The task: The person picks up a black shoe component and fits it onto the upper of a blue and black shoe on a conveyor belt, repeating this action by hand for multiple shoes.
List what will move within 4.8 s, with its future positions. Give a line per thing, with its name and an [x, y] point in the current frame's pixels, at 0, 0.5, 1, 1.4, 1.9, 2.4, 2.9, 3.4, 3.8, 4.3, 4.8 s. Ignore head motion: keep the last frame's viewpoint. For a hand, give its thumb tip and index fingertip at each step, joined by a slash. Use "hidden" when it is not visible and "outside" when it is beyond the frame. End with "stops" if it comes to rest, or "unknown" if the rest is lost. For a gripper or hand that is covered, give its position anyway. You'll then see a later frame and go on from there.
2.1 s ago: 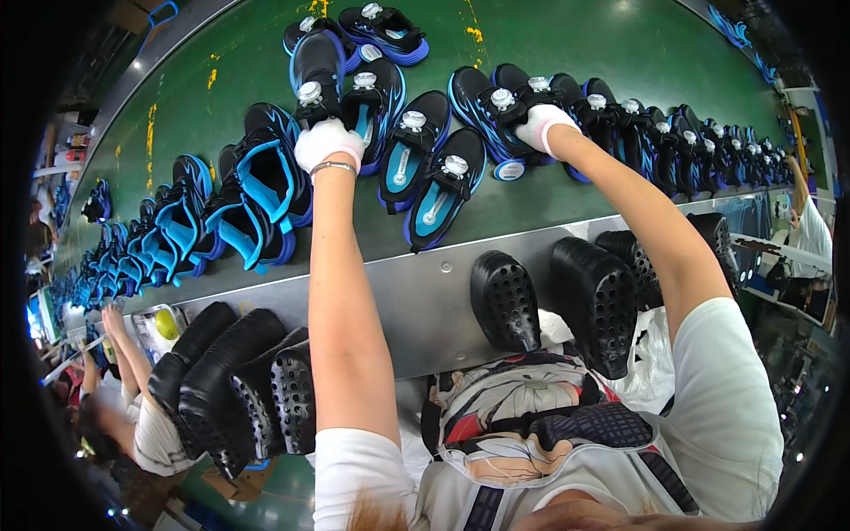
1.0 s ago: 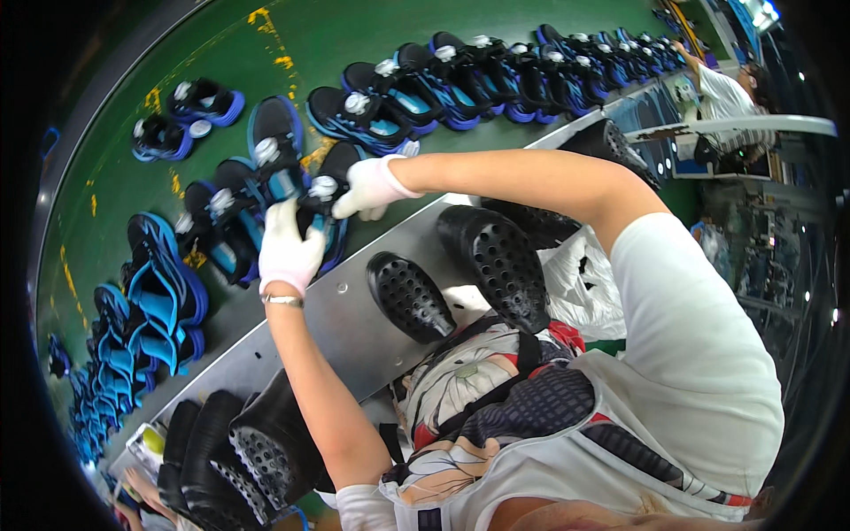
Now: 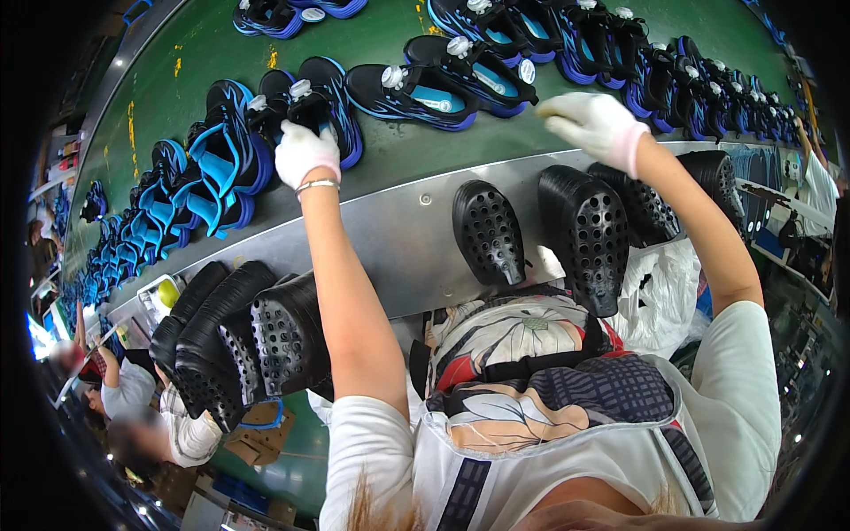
black and blue sneaker: [272, 113] [307, 125] [310, 138] [294, 145] [294, 145] [294, 145] [294, 145] [288, 143] [286, 146] [277, 152] [278, 156]
black and blue sneaker: [328, 109] [366, 99] [326, 102] stops
black and blue sneaker: [471, 73] [458, 55] [434, 65] stops
black perforated shoe insert: [720, 186] [720, 186] [720, 186] [723, 184] [723, 188] [575, 185] [342, 185] [286, 163] [303, 159] [278, 148] hidden
left hand: [324, 134]/[297, 131] [372, 101]/[350, 121] [339, 129]/[309, 124] [364, 196]/[346, 177] [394, 190]/[382, 170] [499, 117]/[532, 94] [282, 171]/[315, 155] [338, 172]/[327, 171] [333, 169]/[321, 168] [337, 164]/[318, 158] [335, 154]/[334, 154]
right hand: [553, 123]/[543, 112] [453, 107]/[443, 94] [697, 214]/[695, 207] [730, 217]/[737, 197] [725, 219]/[731, 188] [620, 230]/[606, 160] [357, 207]/[382, 181] [299, 167]/[318, 150] [303, 153]/[331, 121] [301, 151]/[303, 145] [265, 152]/[281, 138]

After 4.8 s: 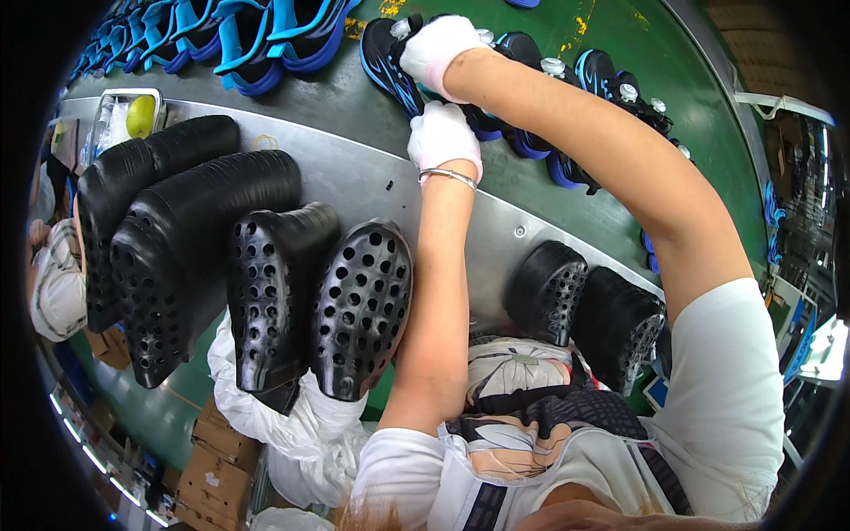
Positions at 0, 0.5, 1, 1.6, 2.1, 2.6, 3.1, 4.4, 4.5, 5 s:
black and blue sneaker: [392, 69] [372, 57] [349, 50] stops
black and blue sneaker: [471, 66] [471, 66] [471, 66] [471, 66] [471, 66] [471, 66] [471, 66] [399, 36] [397, 27] [372, 29]
black perforated shoe insert: hidden hidden [677, 349] [669, 341] [713, 322] [623, 207] [536, 177] [421, 34] hidden hidden
black perforated shoe insert: hidden hidden hidden hidden [710, 325] [645, 232] [501, 252] stops
left hand: [455, 117]/[448, 116] [407, 99]/[390, 81] [454, 111]/[439, 86] [498, 143]/[488, 122] [534, 150]/[521, 129] [613, 190]/[620, 191] [474, 224]/[445, 201] [450, 92]/[435, 74] [454, 91]/[441, 71] [428, 73]/[415, 81]
right hand: [413, 56]/[427, 58] [589, 119]/[582, 111] [684, 360]/[685, 354] [666, 365]/[672, 355] [702, 352]/[715, 341] [660, 256]/[665, 232] [583, 211]/[577, 188] [437, 52]/[465, 48] [426, 50]/[437, 44] [385, 45]/[384, 40]

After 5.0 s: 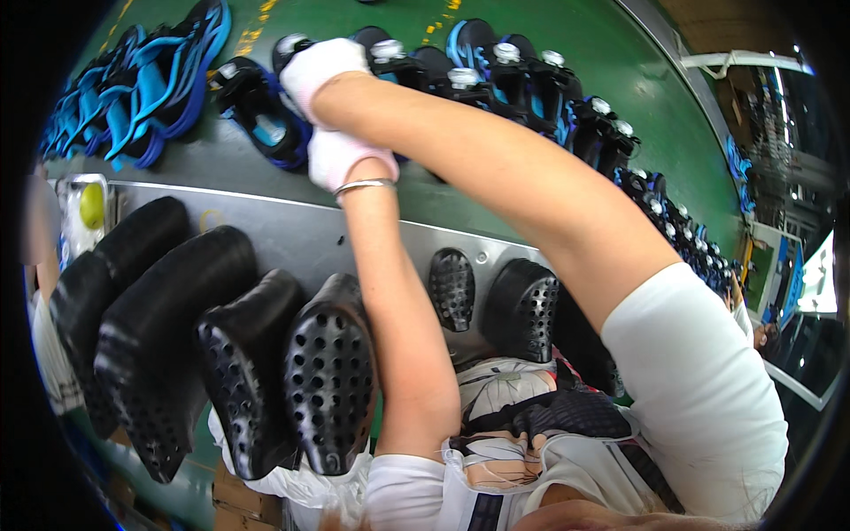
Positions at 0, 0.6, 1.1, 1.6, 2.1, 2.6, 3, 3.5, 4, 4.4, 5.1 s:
black and blue sneaker: [382, 56] [372, 76] [398, 61] [381, 98] [381, 98] [381, 98] [381, 98] [381, 98] [381, 98] [381, 98] [358, 83]
black and blue sneaker: [436, 72] [429, 103] [456, 104] [447, 97] [447, 97] [447, 97] [447, 97] [442, 88] [436, 85] [421, 80] [381, 73]
black and blue sneaker: [475, 64] [464, 57] [494, 67] [499, 70] [506, 75] stops
black and blue sneaker: [513, 72] [508, 61] [528, 74] [535, 81] [546, 90] stops
black perforated shoe insert: [452, 288] [452, 288] [452, 288] [458, 274] [610, 285] [561, 266] [528, 190] [491, 120] hidden hidden hidden
left hand: [357, 113]/[347, 121] [430, 117]/[384, 112] [458, 108]/[427, 111] [450, 282]/[445, 230] [537, 286]/[570, 237] [537, 216]/[543, 194] [497, 132]/[496, 141] [486, 163]/[472, 135] [477, 146]/[467, 133] [455, 138]/[446, 144] [404, 121]/[395, 90]
right hand: [308, 95]/[308, 88] [491, 123]/[488, 106] [503, 121]/[503, 107] [594, 228]/[590, 208] [586, 276]/[568, 248] [560, 238]/[548, 232] [514, 194]/[531, 195] [495, 114]/[508, 117] [456, 100]/[458, 98] [440, 94]/[437, 91] [685, 335]/[683, 330]

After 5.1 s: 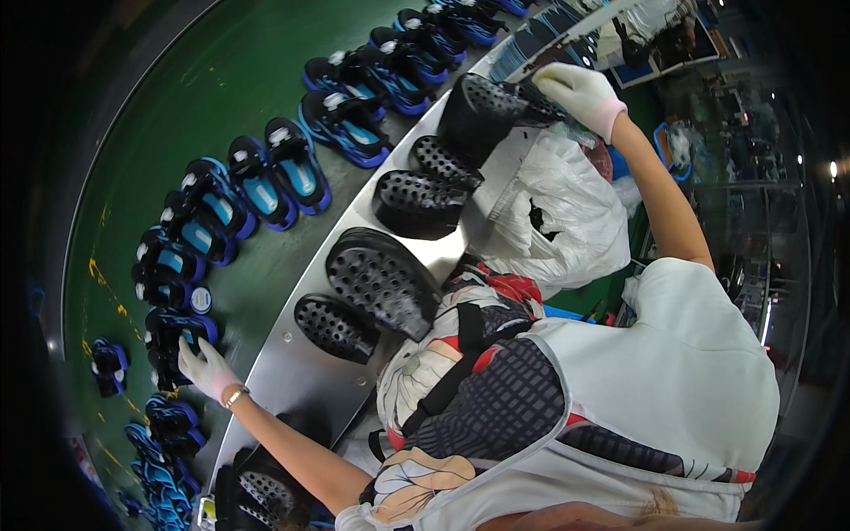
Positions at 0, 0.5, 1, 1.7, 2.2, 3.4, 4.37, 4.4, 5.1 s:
black and blue sneaker: [175, 358] [179, 371] [179, 371] [179, 371] [171, 381] [176, 400] [153, 410] stops
black and blue sneaker: [165, 289] [165, 289] [165, 289] [165, 289] [165, 289] [165, 289] [165, 289] [165, 289] [176, 343]
black and blue sneaker: [173, 256] [173, 256] [173, 256] [173, 256] [173, 256] [173, 256] [173, 256] [173, 256] [180, 297]
black and blue sneaker: [262, 182] [262, 182] [262, 182] [262, 182] [262, 182] [262, 182] [262, 182] [262, 182] [249, 197]
black and blue sneaker: [297, 165] [297, 165] [297, 165] [297, 165] hidden hidden [256, 216] [259, 211] [275, 168]
black perforated shoe insert: [491, 101] [479, 99] [516, 76] [238, 355] [181, 362] hidden hidden hidden hidden
left hand: [199, 338]/[181, 336] [248, 343]/[234, 335] [247, 341]/[233, 336] [187, 394]/[202, 371] [197, 375]/[186, 378] [194, 369]/[197, 368] [141, 343]/[135, 354] [139, 321]/[136, 325] [221, 293]/[216, 297]
right hand: [543, 84]/[540, 79] [518, 112]/[498, 88] [548, 95]/[528, 62] [238, 386]/[235, 350] [175, 384]/[176, 354] [173, 390]/[173, 384] [261, 239]/[255, 222] [267, 237]/[257, 219] [298, 212]/[282, 195]

